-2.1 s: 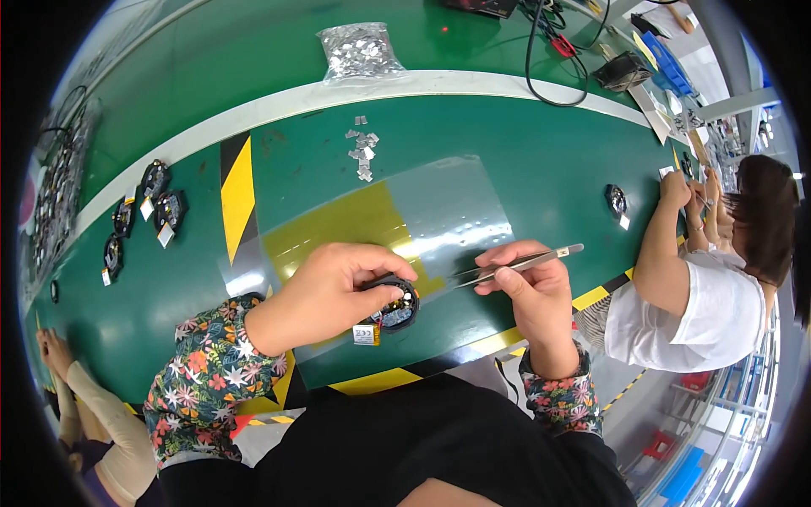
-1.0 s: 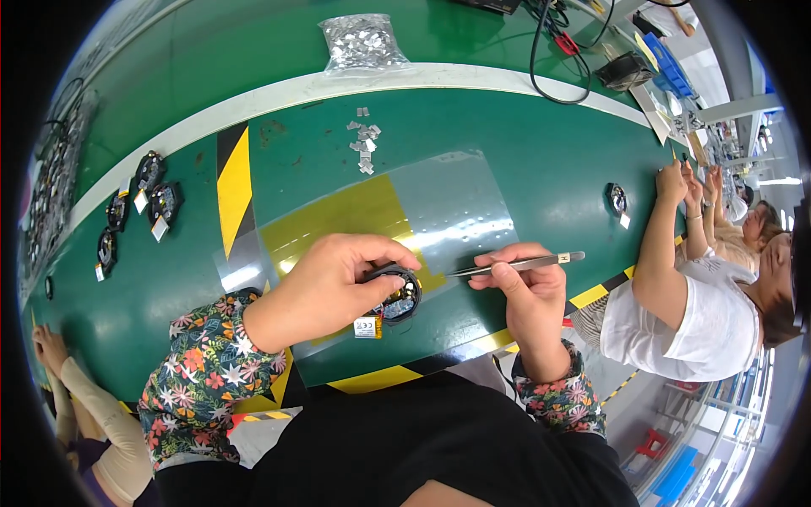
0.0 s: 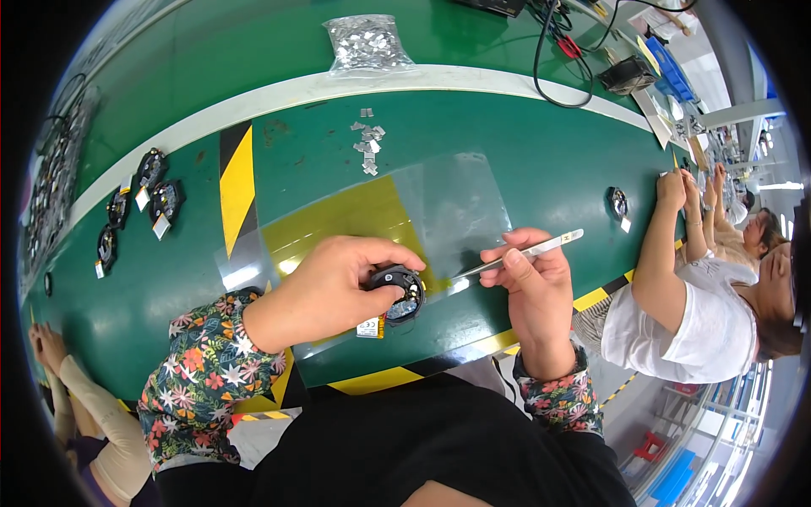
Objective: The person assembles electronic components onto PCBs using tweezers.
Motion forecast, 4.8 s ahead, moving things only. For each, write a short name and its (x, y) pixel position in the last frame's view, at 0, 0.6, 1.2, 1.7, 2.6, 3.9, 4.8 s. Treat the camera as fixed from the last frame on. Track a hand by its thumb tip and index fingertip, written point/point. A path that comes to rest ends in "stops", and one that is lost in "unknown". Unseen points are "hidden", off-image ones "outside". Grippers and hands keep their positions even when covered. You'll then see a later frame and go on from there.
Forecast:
metal tweezers: (522, 253) (505, 233) (487, 229) (487, 231) (431, 321) (439, 328) (528, 197)
round black watch case with circuit board and battery: (398, 294) (400, 293) (399, 295) (397, 296) (396, 295) (394, 291) (505, 204)
left hand: (406, 294)/(425, 270) (402, 296)/(424, 271) (398, 292)/(428, 271) (409, 288)/(419, 275) (410, 284)/(426, 270) (407, 276)/(424, 267) (274, 159)/(280, 123)
right hand: (517, 250)/(512, 234) (501, 230)/(495, 212) (473, 229)/(470, 216) (465, 238)/(465, 223) (453, 300)/(424, 282) (451, 309)/(422, 283) (531, 214)/(532, 184)

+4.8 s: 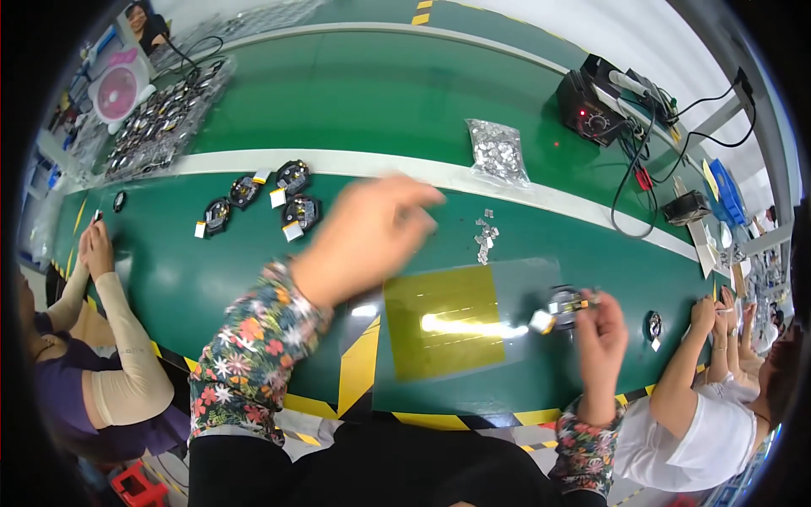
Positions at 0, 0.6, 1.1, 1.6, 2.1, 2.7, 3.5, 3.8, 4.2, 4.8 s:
metal tweezers: (585, 304) (597, 270) (527, 294) (514, 302) (501, 213) (497, 219) (532, 259) (515, 295) (499, 307) (497, 305)
round black watch case with circuit board and battery: (566, 307) (640, 291) stops
round black watch case with circuit board and battery: (293, 177) (313, 146) (484, 302) (481, 315) (466, 344) (467, 338) (473, 322) stops
left hand: (415, 219)/(426, 192) (304, 144)/(311, 135) (475, 295)/(491, 280) (481, 310)/(495, 294) (479, 339)/(489, 332) (479, 333)/(489, 327) (475, 316)/(488, 306) stops
right hand: (585, 319)/(591, 295) (593, 265)/(598, 258) (513, 293)/(513, 283) (508, 301)/(512, 290) (504, 226)/(508, 215) (499, 236)/(504, 230) (523, 272)/(524, 269) (504, 304)/(506, 300) (493, 312)/(497, 306) (493, 314)/(499, 306)

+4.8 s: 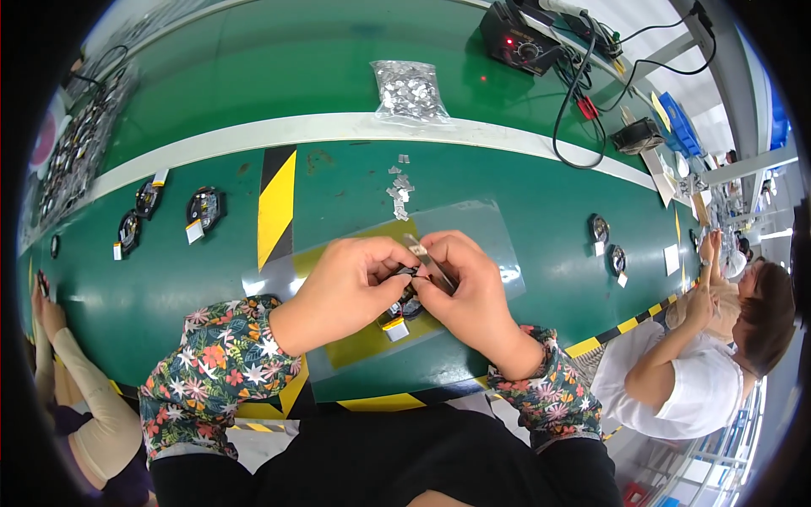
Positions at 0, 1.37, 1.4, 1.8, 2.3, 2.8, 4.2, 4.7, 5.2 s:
metal tweezers: (431, 265) (502, 233) (500, 233) (491, 232) (495, 222) (490, 229) (461, 311) (421, 335) (394, 325)
round black watch case with circuit board and battery: (404, 293) (408, 323) (409, 320) (400, 300) (398, 298) (402, 292) (397, 303) (398, 302) (390, 294)
left hand: (406, 283)/(421, 271) (419, 322)/(433, 309) (419, 317)/(433, 303) (411, 291)/(420, 275) (413, 284)/(425, 270) (408, 289)/(425, 273) (411, 292)/(424, 282) (408, 294)/(421, 282) (390, 295)/(404, 280)
right hand: (428, 276)/(433, 266) (482, 240)/(477, 230) (479, 239)/(474, 228) (468, 235)/(463, 223) (485, 220)/(477, 203) (483, 230)/(479, 211) (467, 296)/(449, 284) (456, 310)/(427, 289) (431, 317)/(411, 292)

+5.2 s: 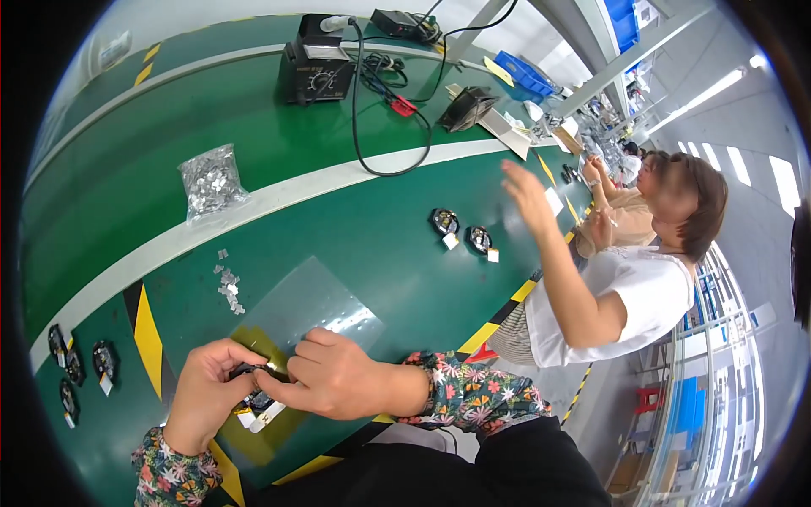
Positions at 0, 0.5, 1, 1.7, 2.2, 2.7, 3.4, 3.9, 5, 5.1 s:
metal tweezers: (274, 408) (269, 407) (283, 389) (432, 223) (293, 275) (307, 253) (238, 245) (307, 288) (285, 327) (284, 316)
round black watch case with circuit board and battery: (253, 385) (255, 383) (252, 383) (411, 236) (450, 215) stops
round black watch case with circuit board and battery: (104, 360) (104, 360) (104, 360) (104, 360) (115, 331) (259, 379) (272, 385) (261, 373) stops
left hand: (262, 382)/(265, 366) (254, 373)/(263, 360) (252, 369)/(257, 360) (107, 332)/(111, 308) (118, 332)/(120, 309) (266, 363)/(270, 347) (287, 374)/(293, 357) (272, 360)/(273, 344) stops
right hand: (303, 387)/(272, 375) (301, 381)/(271, 369) (288, 380)/(268, 354) (432, 228)/(429, 212) (304, 286)/(294, 265) (280, 286)/(276, 279) (249, 243)/(243, 230) (289, 315)/(287, 308) (282, 353)/(282, 342) (284, 355)/(283, 339)

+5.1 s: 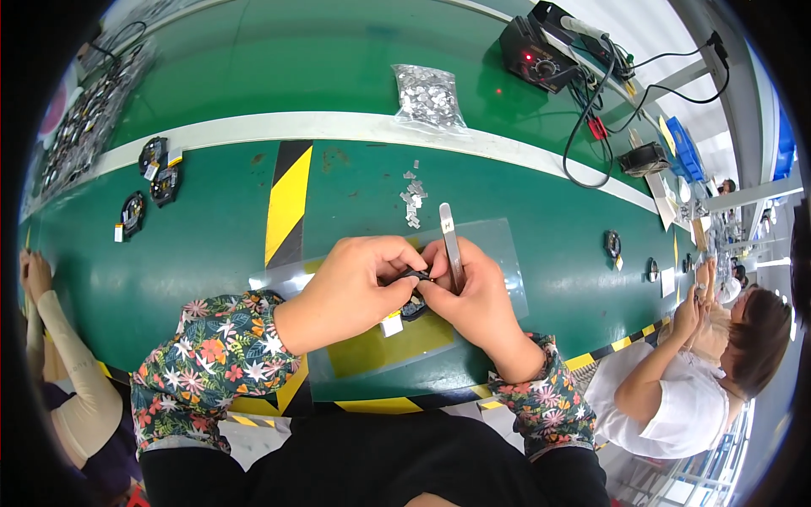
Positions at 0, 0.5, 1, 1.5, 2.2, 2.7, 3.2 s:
metal tweezers: (452, 250) (518, 218) (507, 235) (498, 242) (504, 234) (491, 247) (490, 249)
round black watch case with circuit board and battery: (411, 293) (417, 303) (408, 316) (408, 311) (412, 307) stops
left hand: (419, 283)/(427, 275) (424, 294)/(437, 283) (414, 309)/(431, 300) (416, 308)/(433, 297) (418, 299)/(433, 288) (409, 299)/(431, 289) (425, 301)/(430, 290)
right hand: (429, 285)/(440, 270) (508, 225)/(491, 241) (497, 235)/(487, 229) (480, 242)/(477, 235) (502, 229)/(497, 215) (474, 253)/(475, 239) (470, 256)/(472, 242)

